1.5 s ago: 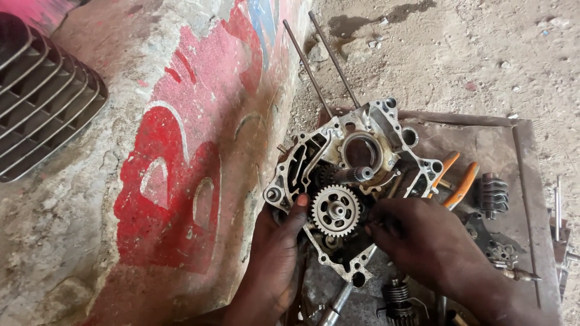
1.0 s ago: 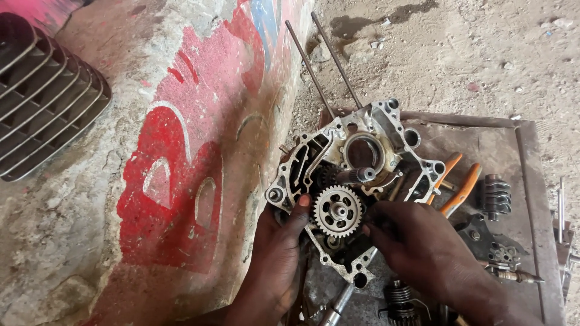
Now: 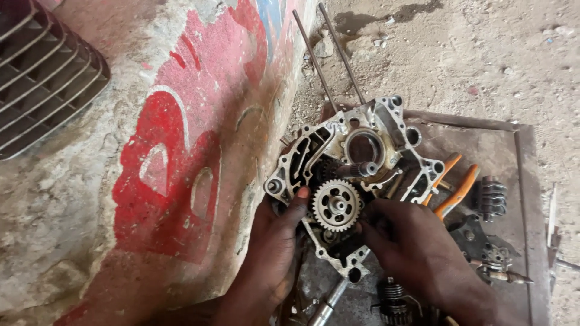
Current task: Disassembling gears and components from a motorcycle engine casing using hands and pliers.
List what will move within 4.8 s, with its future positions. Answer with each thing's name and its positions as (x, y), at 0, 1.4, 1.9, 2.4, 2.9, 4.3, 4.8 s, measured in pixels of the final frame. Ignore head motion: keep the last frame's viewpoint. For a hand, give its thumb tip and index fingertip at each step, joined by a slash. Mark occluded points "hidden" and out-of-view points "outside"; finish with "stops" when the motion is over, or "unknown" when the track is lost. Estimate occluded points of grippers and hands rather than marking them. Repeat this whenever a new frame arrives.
right hand: (358, 228)/(373, 240) (360, 227)/(367, 232) (359, 227)/(360, 233) (358, 229)/(360, 236) (351, 237)/(359, 241) (343, 247)/(362, 233) (359, 237)/(344, 223)

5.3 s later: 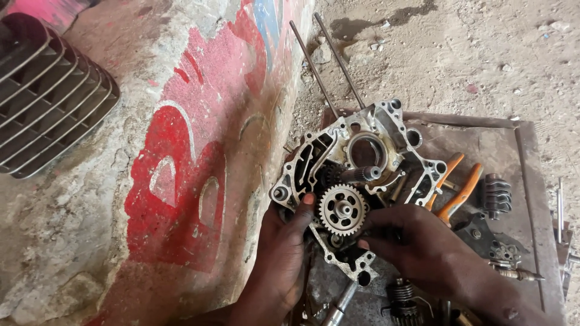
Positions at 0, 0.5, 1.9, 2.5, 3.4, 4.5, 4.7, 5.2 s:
right hand: (358, 242)/(362, 249) (362, 236)/(361, 237) (356, 243)/(348, 244) (361, 245)/(353, 248) (360, 242)/(354, 245) (378, 246)/(363, 249) (378, 247)/(357, 248) (375, 254)/(356, 248)

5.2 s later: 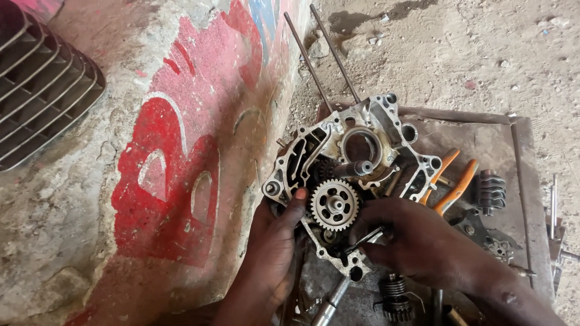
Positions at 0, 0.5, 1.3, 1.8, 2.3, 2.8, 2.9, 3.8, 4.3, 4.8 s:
short steel shaft: (367, 238) (367, 237) (368, 223) hidden hidden hidden hidden hidden hidden (431, 210)
left hand: (302, 190)/(286, 177) (300, 189)/(286, 194) (297, 181)/(306, 181) (323, 255)/(328, 240) (341, 256)/(344, 237) (341, 256)/(344, 242) (341, 255)/(344, 242) (347, 246)/(350, 236) (412, 218)/(405, 213) (406, 219)/(388, 216)
right hand: (369, 251)/(351, 244) (365, 246)/(349, 240) (363, 235)/(345, 229) (362, 235)/(344, 229) (358, 236)/(344, 230) (363, 236)/(346, 236) (364, 236)/(347, 237) (368, 234)/(354, 238) (417, 213)/(408, 208) (406, 225)/(392, 218)

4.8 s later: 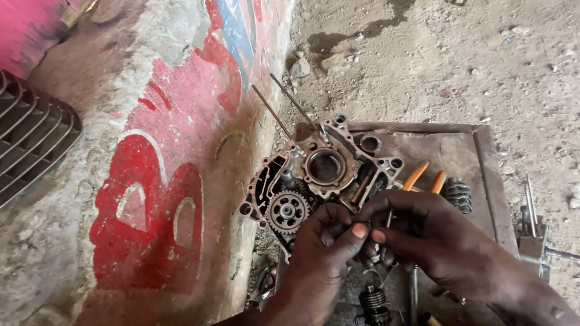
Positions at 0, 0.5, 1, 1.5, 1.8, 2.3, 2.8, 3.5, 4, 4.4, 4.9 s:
short steel shaft: (389, 220) (373, 232) (381, 247) hidden hidden hidden hidden hidden (468, 211) (459, 217) (459, 217)
left hand: (366, 230)/(352, 228) (361, 227)/(348, 226) (367, 233)/(354, 225) (365, 234)/(349, 230) (363, 235)/(351, 239) (368, 233)/(357, 233) (364, 232)/(361, 231) (367, 257)/(369, 248) (357, 249)/(360, 246) (358, 242)/(368, 238) (256, 178)/(265, 167)
right hand: (367, 236)/(356, 230) (361, 234)/(371, 239) (363, 239)/(366, 244) (366, 242)/(362, 239) (367, 247)/(365, 247) (472, 202)/(479, 231) (478, 236)/(470, 235) (403, 203)/(394, 189) (461, 218)/(470, 204) (466, 193)/(474, 183) (370, 209)/(363, 198)

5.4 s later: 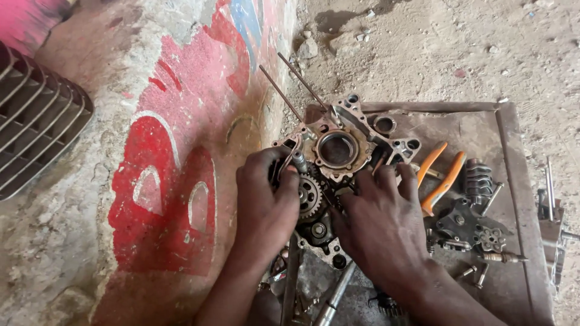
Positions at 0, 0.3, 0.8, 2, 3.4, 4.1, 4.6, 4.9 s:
metal shift fork: hidden hidden hidden hidden (425, 187) (439, 178) (408, 217) (410, 218)
left hand: (290, 168)/(293, 153) (309, 166)/(311, 158) (307, 164)/(310, 161) (311, 162)/(308, 160) (317, 162)/(316, 159) stops
right hand: (328, 217)/(347, 207) (330, 218)/(345, 215) (333, 219)/(338, 205) (334, 207)/(353, 212) (424, 192)/(433, 201) (428, 188)/(435, 200) (411, 217)/(404, 214) (421, 175)/(425, 174)

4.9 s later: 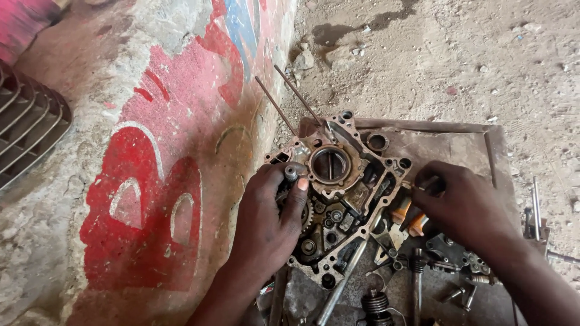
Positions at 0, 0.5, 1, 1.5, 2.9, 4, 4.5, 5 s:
orange-handled pliers: (412, 213) (415, 213) (430, 188) (434, 169) (420, 139) stops
left hand: (303, 178)/(305, 175) (303, 178)/(305, 172) (303, 178)/(305, 174) (303, 178)/(305, 174) (246, 171)/(244, 181) (272, 163)/(270, 166) (275, 169)/(273, 174) (271, 165)/(268, 169)
right hand: (410, 193)/(413, 192) (410, 191)/(409, 187) (445, 157)/(447, 155) (459, 142)/(475, 130) (386, 171)/(383, 152) (393, 176)/(389, 155) (386, 174)/(388, 156) (387, 169)/(385, 156)

